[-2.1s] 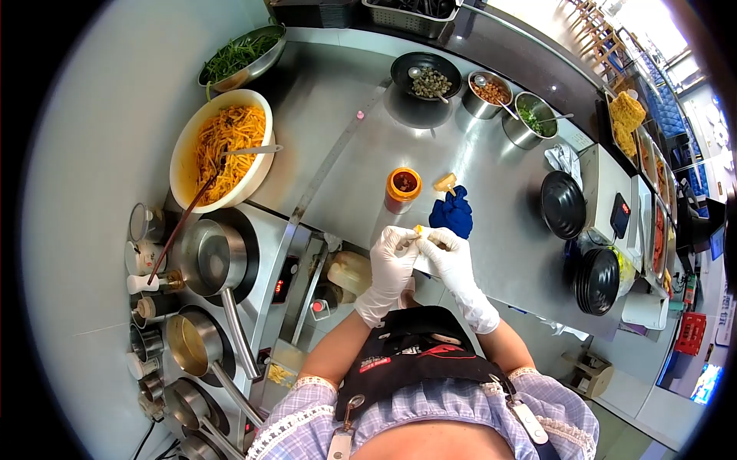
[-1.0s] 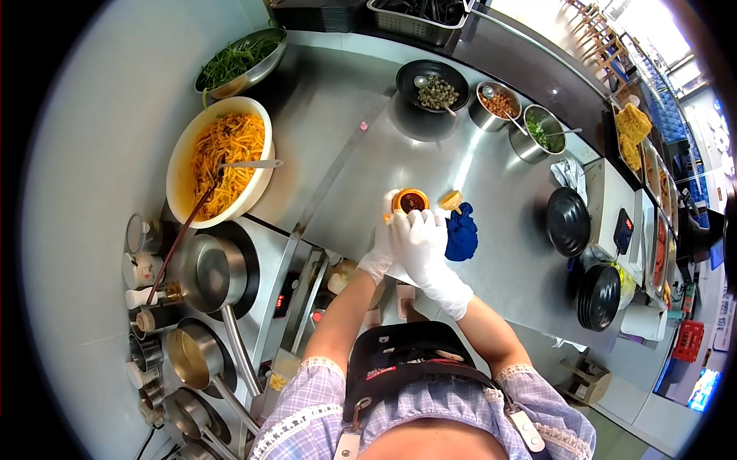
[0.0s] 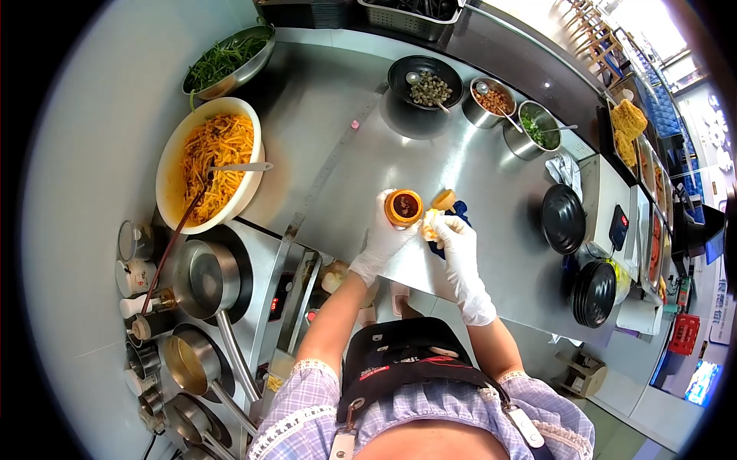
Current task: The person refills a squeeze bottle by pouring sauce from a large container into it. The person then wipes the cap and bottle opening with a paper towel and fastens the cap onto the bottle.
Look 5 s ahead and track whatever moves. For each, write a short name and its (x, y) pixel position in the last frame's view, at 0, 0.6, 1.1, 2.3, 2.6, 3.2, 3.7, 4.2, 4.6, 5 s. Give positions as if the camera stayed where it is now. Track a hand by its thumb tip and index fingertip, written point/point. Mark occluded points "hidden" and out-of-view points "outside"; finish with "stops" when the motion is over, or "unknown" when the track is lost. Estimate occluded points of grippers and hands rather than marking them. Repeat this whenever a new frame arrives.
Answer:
crumpled sauce-stained paper towel: (431, 225) (418, 191) (386, 191) (388, 185) (406, 178) (429, 196) (436, 211) (422, 185) (431, 195) (424, 224)
right hand: (433, 218)/(433, 221) (415, 187)/(416, 187) (386, 190)/(383, 188) (391, 187)/(388, 182) (406, 180)/(407, 178) (424, 191)/(423, 192) (440, 203)/(437, 204) (417, 181)/(415, 180) (429, 192)/(426, 192) (429, 219)/(425, 220)

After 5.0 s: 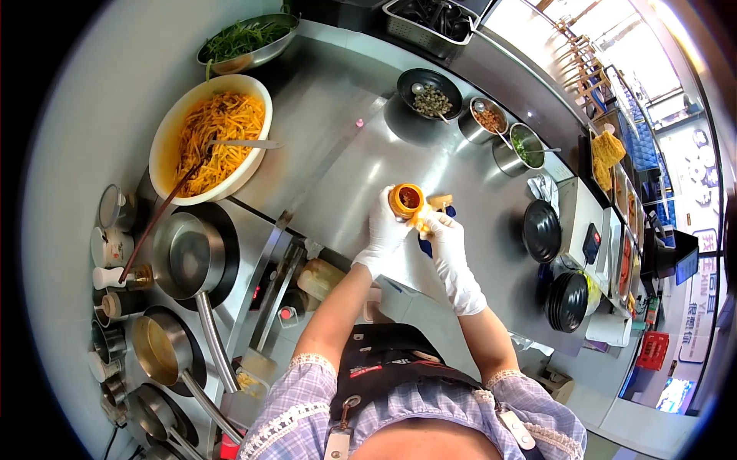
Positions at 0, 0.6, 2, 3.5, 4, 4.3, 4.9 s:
translucent orange nozzle cap: (441, 202) (441, 202) (404, 201) stops
left hand: (418, 216)/(393, 188) (389, 254)/(374, 236) (409, 217)/(387, 189) stops
right hand: (429, 214)/(425, 215) (462, 218)/(474, 211) (418, 207)/(397, 193) (417, 210)/(395, 193) (417, 206)/(394, 195) (414, 206)/(418, 183) (412, 217)/(397, 190)

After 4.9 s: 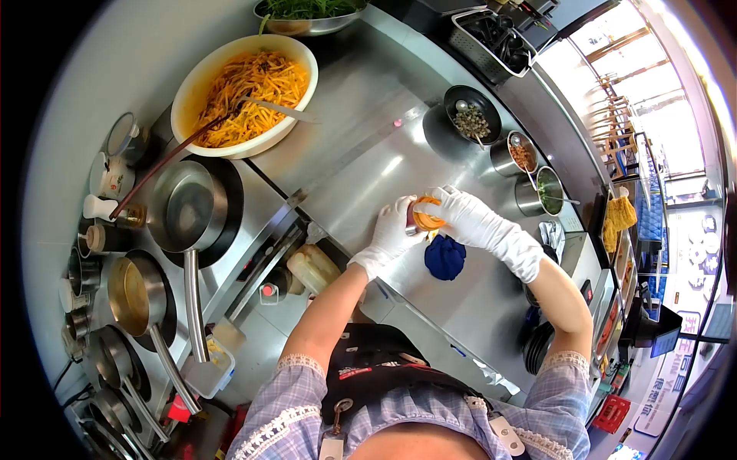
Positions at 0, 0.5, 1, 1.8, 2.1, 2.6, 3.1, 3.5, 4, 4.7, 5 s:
crumpled sauce-stained paper towel: (432, 236) (432, 236) (432, 236) (432, 236) (432, 236) (432, 236) (432, 236) (432, 236) (481, 233) (454, 198) (457, 205)
left hand: (425, 231)/(414, 198) (425, 230)/(415, 199) (428, 233)/(415, 197) (443, 228)/(429, 198) (444, 227)/(430, 197) (443, 228)/(428, 200) (440, 233)/(428, 195) (406, 229)/(384, 183) (383, 227)/(362, 195) (438, 234)/(431, 196) (437, 232)/(429, 195)
right hand: (432, 232)/(425, 202) (437, 217)/(441, 192) (447, 222)/(426, 196) (442, 226)/(424, 202) (440, 228)/(428, 187) (442, 224)/(421, 199) (439, 226)/(426, 194) (452, 232)/(452, 222) (481, 231)/(479, 228) (460, 204)/(457, 196) (457, 216)/(454, 212)

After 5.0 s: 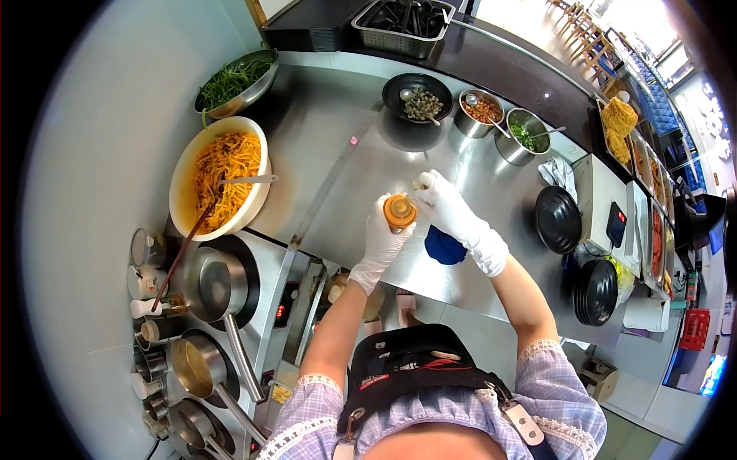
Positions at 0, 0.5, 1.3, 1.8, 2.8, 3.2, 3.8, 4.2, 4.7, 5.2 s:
sauce squeeze bottle with orange collar: (398, 215) (399, 214) (404, 215) (404, 210) (406, 212) (403, 211) (257, 307) (148, 384) (150, 364) (158, 358)
translucent orange nozzle cap: (400, 208) (401, 207) (407, 209) (408, 203) (408, 203) (404, 203) (245, 300) (129, 388) (140, 365) (147, 360)
crumpled sauce-stained paper towel: (413, 193) (409, 190) (402, 192) (407, 206) (417, 210) (468, 206) (437, 217) (420, 227) (444, 250) (444, 260)
left hand: (415, 224)/(391, 195) (413, 224)/(390, 195) (414, 223)/(391, 197) (415, 214)/(390, 197) (419, 218)/(390, 198) (421, 217)/(389, 195) (254, 332)/(214, 314) (133, 380)/(127, 383) (144, 352)/(141, 359) (152, 355)/(149, 362)
right hand: (417, 204)/(413, 200) (412, 188)/(405, 187) (408, 196)/(403, 194) (404, 222)/(401, 209) (412, 218)/(409, 212) (473, 198)/(467, 193) (438, 206)/(431, 204) (421, 215)/(415, 212) (450, 245)/(443, 235) (453, 253)/(448, 247)

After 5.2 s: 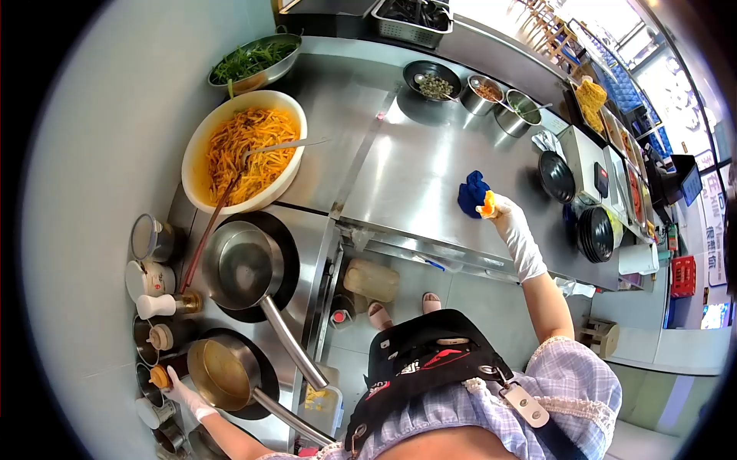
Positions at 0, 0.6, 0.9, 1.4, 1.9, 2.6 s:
sauce squeeze bottle with orange collar: (170, 373) (199, 353) (199, 353) hidden hidden hidden
translucent orange nozzle cap: (158, 377) (182, 361) (182, 361) hidden hidden hidden
crumpled sauce-stained paper towel: (487, 206) (432, 156) (441, 178) (534, 329) (543, 406) (544, 427)
left hand: (165, 368)/(160, 380) (181, 440)/(160, 447) (211, 439)/(180, 437) (480, 270)/(474, 251) (615, 275)/(613, 271) (645, 315)/(643, 316)
right hand: (495, 198)/(488, 195) (431, 150)/(429, 150) (442, 170)/(440, 169) (538, 325)/(535, 322) (546, 405)/(544, 403) (547, 429)/(546, 427)

